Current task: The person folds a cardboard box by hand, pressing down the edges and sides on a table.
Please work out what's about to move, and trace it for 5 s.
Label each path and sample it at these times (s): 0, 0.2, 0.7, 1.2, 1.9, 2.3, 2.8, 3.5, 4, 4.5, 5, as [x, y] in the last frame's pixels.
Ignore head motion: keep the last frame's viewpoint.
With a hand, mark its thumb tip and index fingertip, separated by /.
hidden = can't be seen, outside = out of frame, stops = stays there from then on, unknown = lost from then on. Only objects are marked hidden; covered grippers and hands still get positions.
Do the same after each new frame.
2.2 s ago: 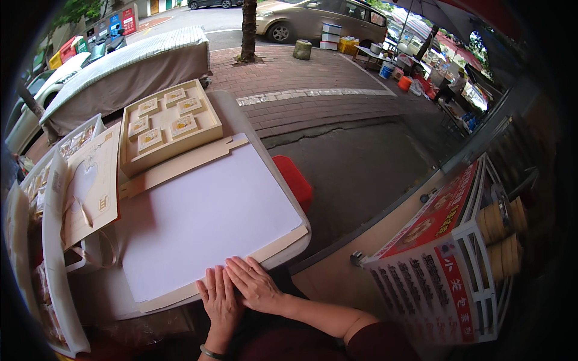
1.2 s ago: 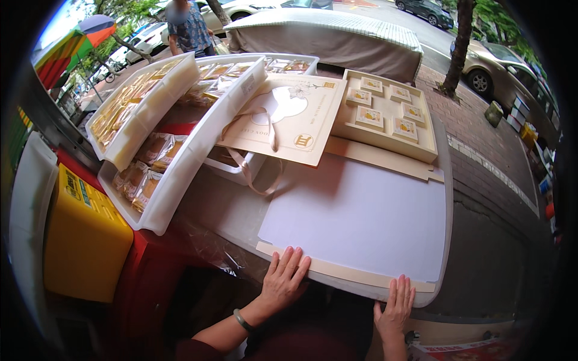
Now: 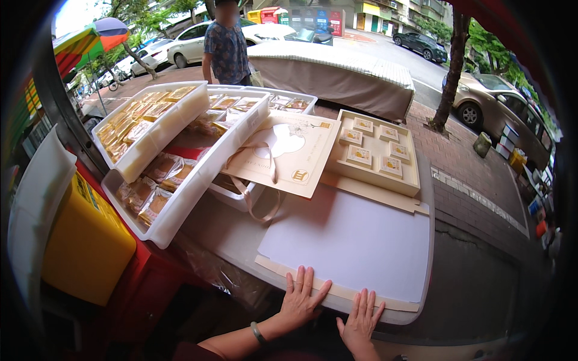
flat white and beige cardboard box blank: [350, 242] [351, 242] [352, 244] [351, 247] [349, 250] [349, 249] [351, 250] [349, 250] [357, 256] stops
left hand: [319, 311]/[331, 280] [327, 313]/[339, 287] [290, 301]/[296, 273] [302, 303]/[309, 280] [310, 291]/[301, 287] [310, 291]/[300, 286] [316, 299]/[314, 296] [317, 296]/[299, 289] [298, 284]/[283, 279] [316, 308]/[323, 288] [297, 305]/[314, 290]
right hand: [337, 321]/[356, 295] [335, 313]/[343, 291] [366, 327]/[379, 301] [351, 320]/[372, 300] [356, 304]/[365, 305] [356, 304]/[366, 303] [339, 305]/[345, 304] [357, 306]/[377, 312] [376, 306]/[388, 313] [358, 309]/[361, 297] [373, 325]/[393, 303]

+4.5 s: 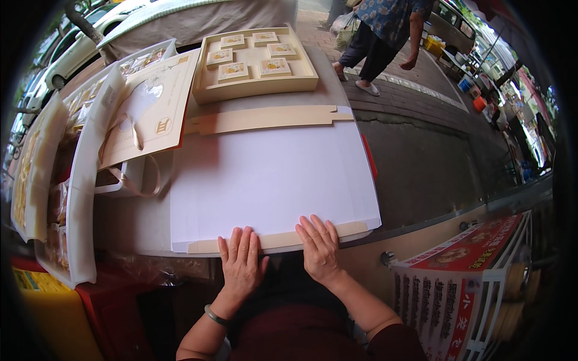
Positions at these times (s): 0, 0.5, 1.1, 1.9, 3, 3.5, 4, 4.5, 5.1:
flat white and beige cardboard box blank: [271, 180] [273, 178] [276, 177] [273, 177] [270, 191] [280, 212] [263, 196] [262, 186] [269, 189]
left hand: [262, 256]/[254, 233] [241, 262]/[246, 240] [255, 261]/[258, 234] [259, 262]/[253, 235] [233, 258]/[241, 246] [228, 277]/[233, 270] [197, 261]/[198, 256] [185, 256]/[188, 244] [195, 260]/[201, 249]
right hand: [304, 239]/[300, 225] [334, 246]/[343, 216] [286, 261]/[285, 229] [276, 259]/[270, 234] [291, 250]/[283, 240] [304, 263]/[300, 255] [371, 231]/[366, 223] [378, 225]/[373, 218] [320, 237]/[313, 227]

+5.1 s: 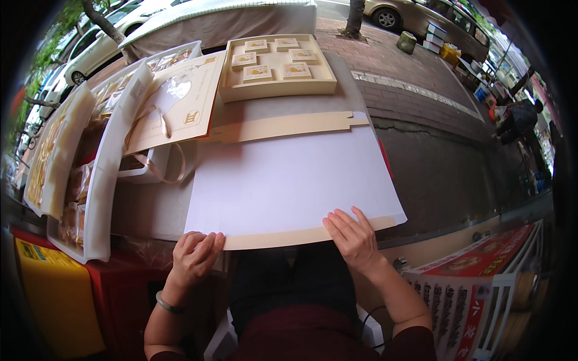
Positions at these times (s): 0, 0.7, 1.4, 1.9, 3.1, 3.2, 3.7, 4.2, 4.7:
flat white and beige cardboard box blank: [289, 180] [287, 187] [291, 180] [295, 178] [298, 178] [301, 179] [292, 183] [299, 180] [301, 178]
left hand: [212, 245]/[220, 234] [259, 254]/[259, 250] [216, 248]/[223, 238] [207, 241]/[212, 236] [265, 243]/[274, 229] [264, 244]/[273, 232] [239, 246]/[243, 244] [227, 246]/[237, 234] [221, 239]/[224, 230]
right hand: [335, 230]/[328, 220] [304, 239]/[301, 232] [387, 226]/[384, 217] [393, 222]/[395, 213] [312, 237]/[308, 225] [286, 239]/[283, 228] [344, 232]/[343, 227] [374, 230]/[371, 223] [393, 221]/[391, 214]

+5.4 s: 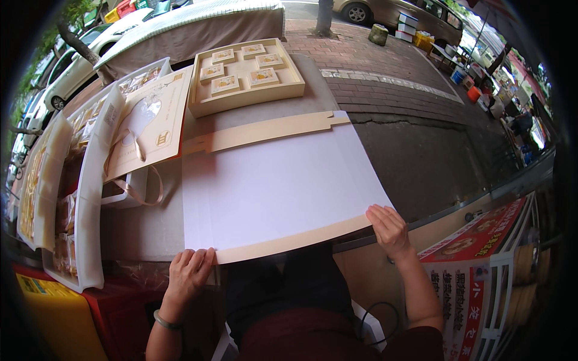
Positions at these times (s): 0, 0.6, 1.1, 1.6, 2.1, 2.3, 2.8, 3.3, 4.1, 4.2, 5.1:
flat white and beige cardboard box blank: [278, 187] [289, 185] [278, 185] [299, 175] [306, 146] [305, 194] [256, 193] [250, 184] [256, 171] stops
left hand: [205, 264]/[211, 249] [250, 255]/[259, 239] [236, 256]/[243, 240] [285, 267]/[286, 244] [245, 254]/[230, 216] [294, 282]/[296, 280] [255, 251]/[263, 246] [259, 267]/[251, 245] [247, 253]/[248, 245] [246, 255]/[248, 247] [248, 246]/[245, 240]
right hand: [375, 219]/[370, 211] [310, 238]/[303, 227] [395, 205]/[391, 195] [328, 222]/[325, 210] [427, 170]/[424, 146] [386, 153]/[379, 129] [303, 247]/[292, 216] [303, 231]/[295, 202] [304, 239]/[302, 229] [303, 239]/[302, 231] [297, 229]/[303, 225]

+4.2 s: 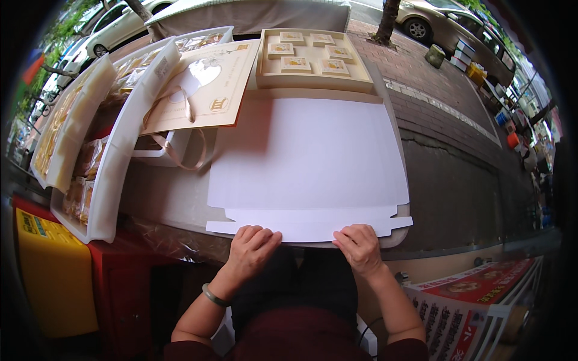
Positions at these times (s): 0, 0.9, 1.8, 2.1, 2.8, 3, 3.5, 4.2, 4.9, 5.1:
left hand: [274, 243]/[279, 236] [279, 235]/[278, 228] [265, 259]/[276, 232] [271, 257]/[279, 230] [256, 251]/[265, 228] [266, 255]/[263, 226] [293, 252]/[297, 230] [277, 256]/[282, 228] [257, 243]/[261, 231] [269, 243]/[272, 233]
right hand: [335, 242]/[337, 233] [331, 230]/[339, 227] [352, 257]/[364, 224] [352, 261]/[371, 225] [327, 260]/[332, 229] [343, 259]/[354, 226] [309, 259]/[316, 248] [324, 260]/[331, 229] [359, 254]/[370, 235] [352, 250]/[359, 233]

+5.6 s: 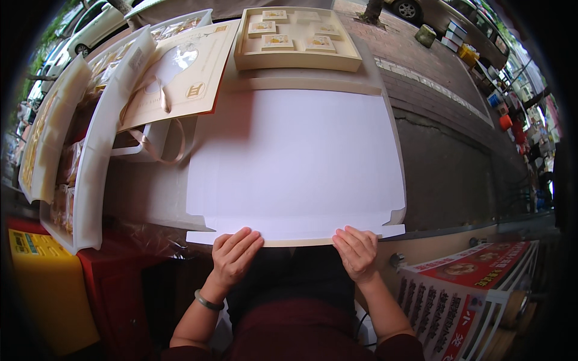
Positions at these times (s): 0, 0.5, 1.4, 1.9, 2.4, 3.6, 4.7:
flat white and beige cardboard box blank: [295, 160] [294, 158] [295, 154] [295, 154] [294, 155] [296, 151] [288, 148]
left hand: [253, 244]/[260, 239] [255, 232]/[258, 228] [260, 218]/[251, 219] [260, 219]/[251, 220] [275, 241]/[260, 221] [254, 235]/[261, 219] [278, 235]/[284, 215]
right hand: [335, 243]/[335, 237] [337, 229]/[340, 228] [333, 217]/[340, 219] [334, 218]/[342, 221] [317, 250]/[334, 222] [356, 239]/[365, 209] [320, 236]/[311, 213]

